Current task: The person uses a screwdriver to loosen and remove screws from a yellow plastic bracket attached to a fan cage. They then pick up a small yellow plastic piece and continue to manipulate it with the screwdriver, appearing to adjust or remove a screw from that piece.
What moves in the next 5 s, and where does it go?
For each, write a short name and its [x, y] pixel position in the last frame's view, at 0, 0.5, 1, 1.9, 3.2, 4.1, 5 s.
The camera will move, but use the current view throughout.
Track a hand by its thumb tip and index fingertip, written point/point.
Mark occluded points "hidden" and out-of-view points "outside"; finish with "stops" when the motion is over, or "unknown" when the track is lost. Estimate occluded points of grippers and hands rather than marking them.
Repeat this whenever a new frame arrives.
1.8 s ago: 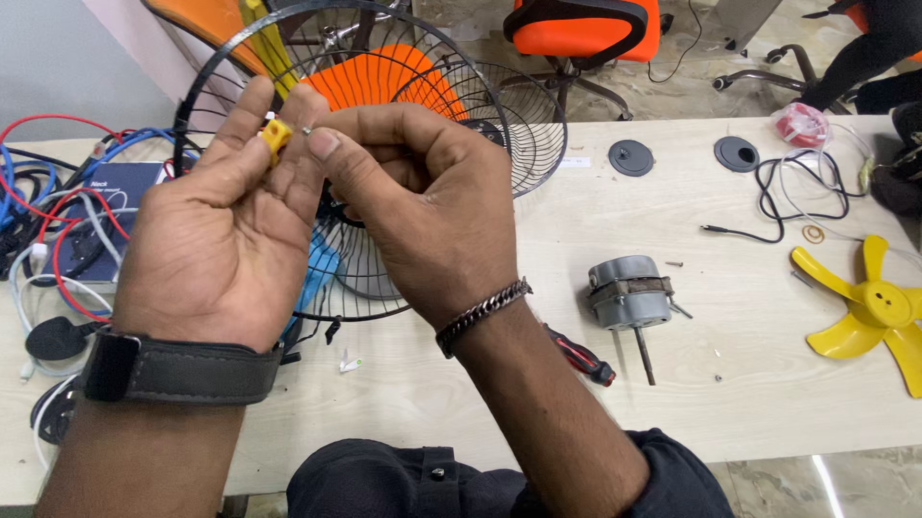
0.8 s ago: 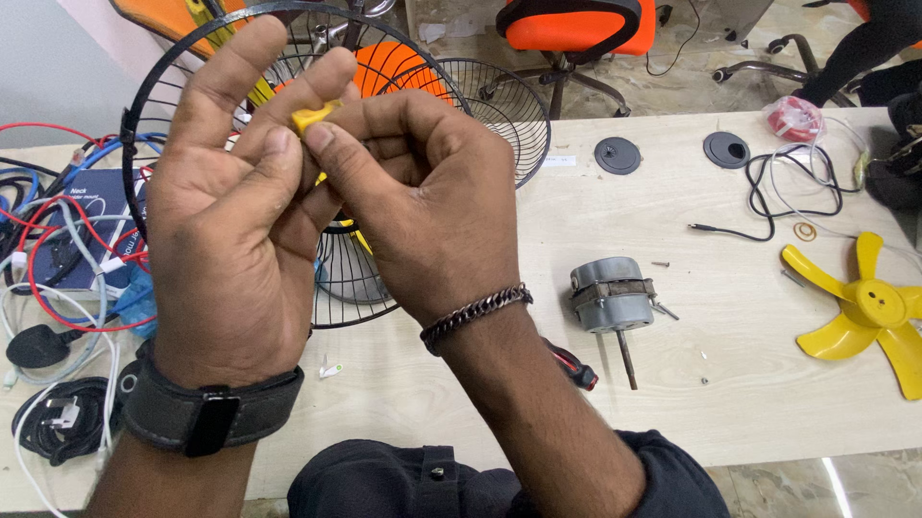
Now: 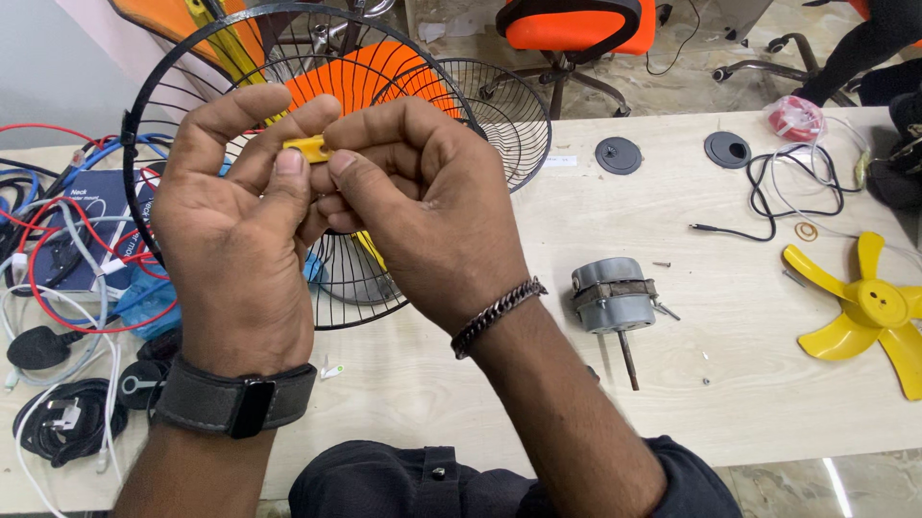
small yellow plastic piece: [305, 148] [300, 132] outside [255, 18] hidden [300, 67] [291, 59]
red and black screwdriver: [591, 374] [591, 374] [591, 374] [591, 374] [591, 374] [533, 342] [486, 222]
black fan cage with yellow bracket: [320, 187] [320, 187] [320, 187] [320, 187] [402, 225] [413, 246] [411, 246]
left hand: [299, 145]/[275, 89] [289, 136]/[265, 71] outside [250, 31]/[251, 3] [270, 74]/[275, 51] [290, 64]/[284, 52] [283, 64]/[274, 43]
right hand: [342, 160]/[339, 146] [323, 146]/[352, 112] outside [264, 28]/[275, 10] [372, 295]/[367, 272] [532, 364]/[555, 347] [458, 247]/[489, 202]

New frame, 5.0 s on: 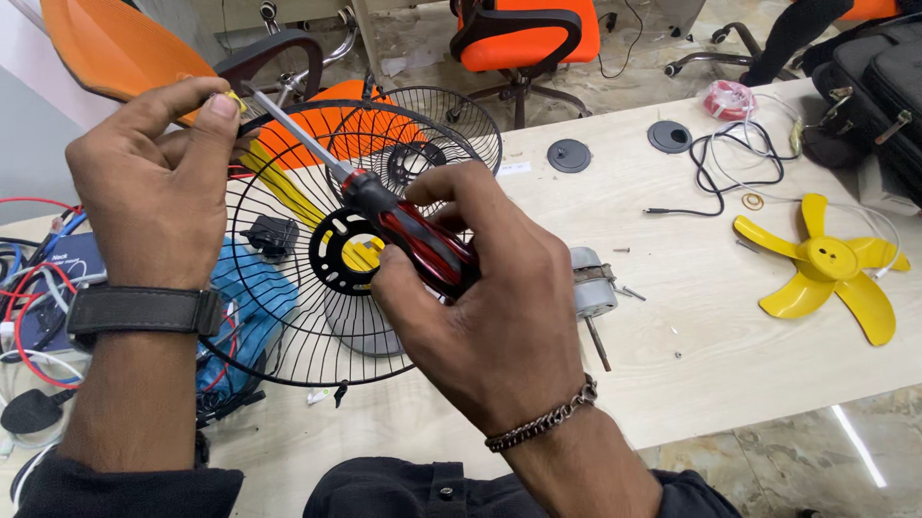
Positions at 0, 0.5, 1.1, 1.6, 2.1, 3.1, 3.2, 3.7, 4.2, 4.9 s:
small yellow plastic piece: [233, 101] [226, 103] [216, 111] [219, 107] [216, 106] [229, 123] [234, 126] stops
red and black screwdriver: [380, 206] [357, 185] [334, 161] [309, 115] [323, 116] [394, 177] [395, 173] [352, 114] [355, 141] [374, 140]
left hand: [225, 105]/[217, 88] [227, 109]/[224, 83] [226, 126]/[216, 85] [230, 122]/[221, 87] [229, 114]/[220, 80] [243, 132]/[233, 91] [243, 139]/[236, 103] [252, 145]/[244, 106] [249, 145]/[239, 108] [241, 143]/[240, 113]
right hand: [394, 244]/[418, 201] [375, 232]/[393, 199] [380, 215]/[410, 117] [326, 176]/[377, 81] [368, 137]/[423, 98] [443, 230]/[519, 186] [445, 222]/[524, 177] [406, 161]/[489, 59] [418, 186]/[503, 122] [409, 154]/[511, 92]

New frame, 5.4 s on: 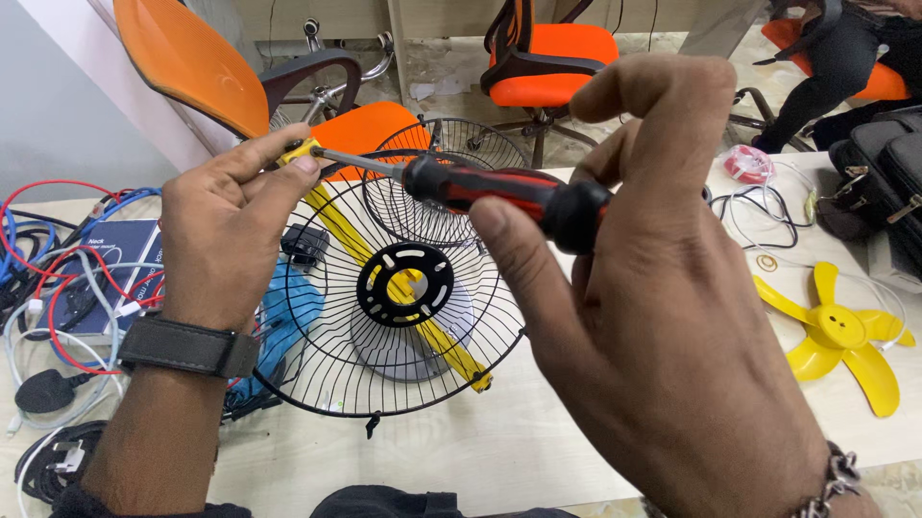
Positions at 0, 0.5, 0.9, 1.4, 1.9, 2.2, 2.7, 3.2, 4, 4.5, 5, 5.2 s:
red and black screwdriver: [452, 184] [433, 191] [431, 169] [446, 157] [440, 175] [424, 171] [426, 177] [430, 188] [428, 228] [416, 210] [409, 197] [411, 168]
left hand: [309, 165]/[300, 128] [314, 161]/[305, 122] [309, 161]/[301, 124] [309, 161]/[301, 126] [310, 162]/[305, 129] [313, 159]/[306, 127] [312, 159]/[301, 123] [309, 166]/[302, 127] [305, 166]/[305, 125] [303, 166]/[305, 123] [287, 163]/[294, 122] [313, 166]/[304, 121]
right hand: [497, 225]/[600, 121] [497, 268]/[505, 190] [468, 225]/[531, 121] [480, 178]/[589, 92] [500, 191]/[549, 139] [478, 229]/[517, 146] [460, 218]/[504, 154] [472, 237]/[552, 161] [435, 276]/[466, 219] [470, 287]/[524, 186] [456, 248]/[513, 142] [439, 192]/[553, 160]

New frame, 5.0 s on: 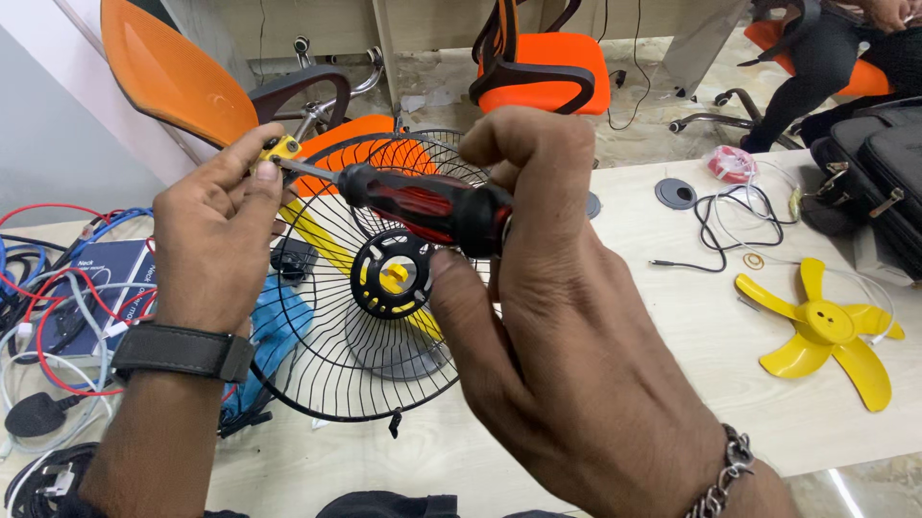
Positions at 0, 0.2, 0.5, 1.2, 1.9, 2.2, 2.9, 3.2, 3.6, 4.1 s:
small yellow plastic piece: [281, 148] [295, 149] [300, 155] [292, 162] [298, 130] hidden hidden hidden hidden [289, 171]
red and black screwdriver: [388, 194] [390, 168] [407, 175] [387, 155] [376, 135] [372, 151] [400, 157] [400, 141] [399, 134] [400, 142]
left hand: [274, 170]/[280, 130] [299, 173]/[290, 129] [322, 173]/[311, 137] [324, 177]/[305, 142] [282, 164]/[228, 102] [341, 163]/[339, 138] [348, 175]/[348, 146] [339, 173]/[345, 148] [333, 167]/[303, 152] [337, 177]/[317, 156]
right hand: [434, 243]/[486, 140] [418, 189]/[527, 157] [456, 109]/[521, 262] [396, 195]/[531, 223] [383, 131]/[483, 106] [411, 125]/[503, 102] [461, 128]/[532, 97] [488, 177]/[477, 87] [465, 132]/[523, 60] [465, 127]/[539, 61]

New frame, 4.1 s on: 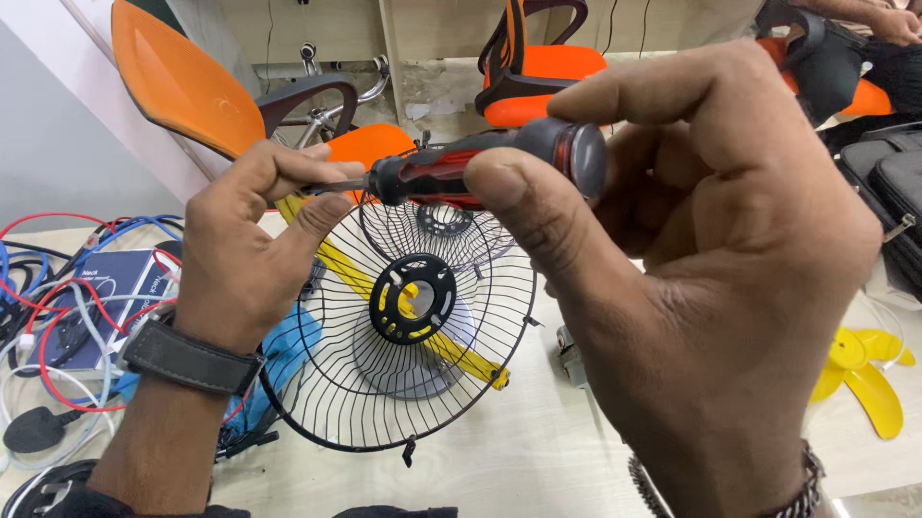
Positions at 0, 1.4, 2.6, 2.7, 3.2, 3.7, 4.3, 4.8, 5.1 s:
red and black screwdriver: [425, 176] [435, 182] [453, 178] [450, 181] [452, 159] [432, 149] [441, 189] [439, 183] [440, 169]
left hand: [352, 198]/[333, 177] [343, 200]/[328, 178] [343, 197]/[342, 187] [360, 219]/[344, 186] [341, 200]/[340, 184] [337, 198]/[341, 171] [337, 202]/[348, 185] [349, 192]/[351, 178] [350, 195]/[345, 194]
right hand: [490, 162]/[566, 99] [537, 159]/[593, 116] [552, 165]/[596, 106] [550, 155]/[603, 114] [572, 146]/[589, 94] [547, 156]/[581, 60] [530, 150]/[582, 135] [515, 202]/[570, 149] [523, 173]/[575, 115]

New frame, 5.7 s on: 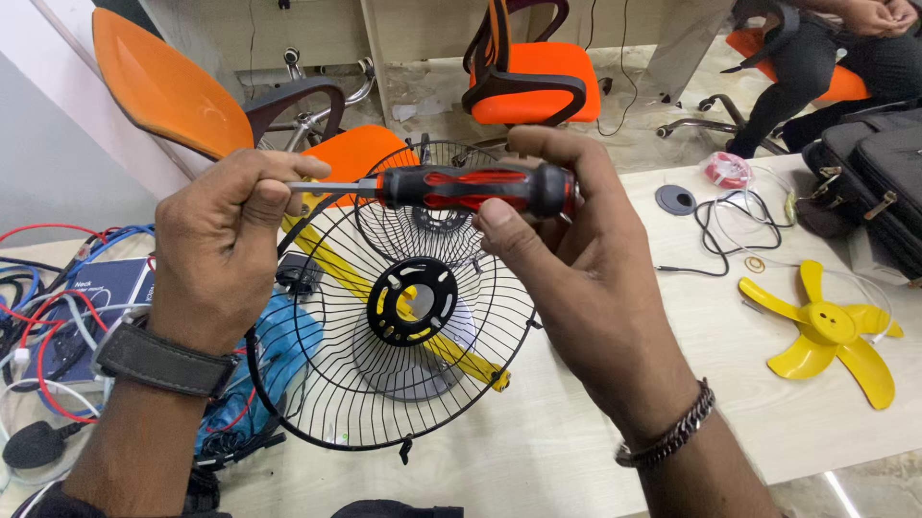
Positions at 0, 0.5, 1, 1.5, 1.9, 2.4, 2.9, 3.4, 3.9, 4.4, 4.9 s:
small yellow plastic piece: hidden [307, 184] [316, 190] [302, 177] [305, 175] [309, 167] [306, 173] [311, 169] [306, 168] [308, 154] [320, 161]
red and black screwdriver: [425, 187] [586, 271] [581, 359] [564, 192] [408, 164] [338, 158] [349, 136] [356, 122] [350, 118] [347, 112] [400, 179]
black fan cage with yellow bracket: [412, 301] [412, 297] [415, 300] [410, 291] [404, 293] [405, 288] [409, 285] [413, 286] [412, 286] [412, 282] [426, 264]
left hand: [296, 171]/[314, 172] [299, 167]/[302, 158] [319, 186]/[314, 158] [304, 174]/[270, 132] [299, 177]/[276, 153] [292, 180]/[271, 162] [311, 187]/[292, 162] [324, 193]/[277, 156] [312, 185]/[274, 164] [296, 158]/[321, 171] [308, 164]/[320, 147]
right hand: [477, 196]/[500, 129] [650, 298]/[626, 309] [636, 385]/[623, 395] [599, 259]/[564, 255] [353, 213]/[370, 221] [300, 198]/[321, 185] [314, 174]/[323, 150] [332, 169]/[339, 155] [324, 166]/[346, 173] [313, 149]/[348, 151] [398, 224]/[406, 168]

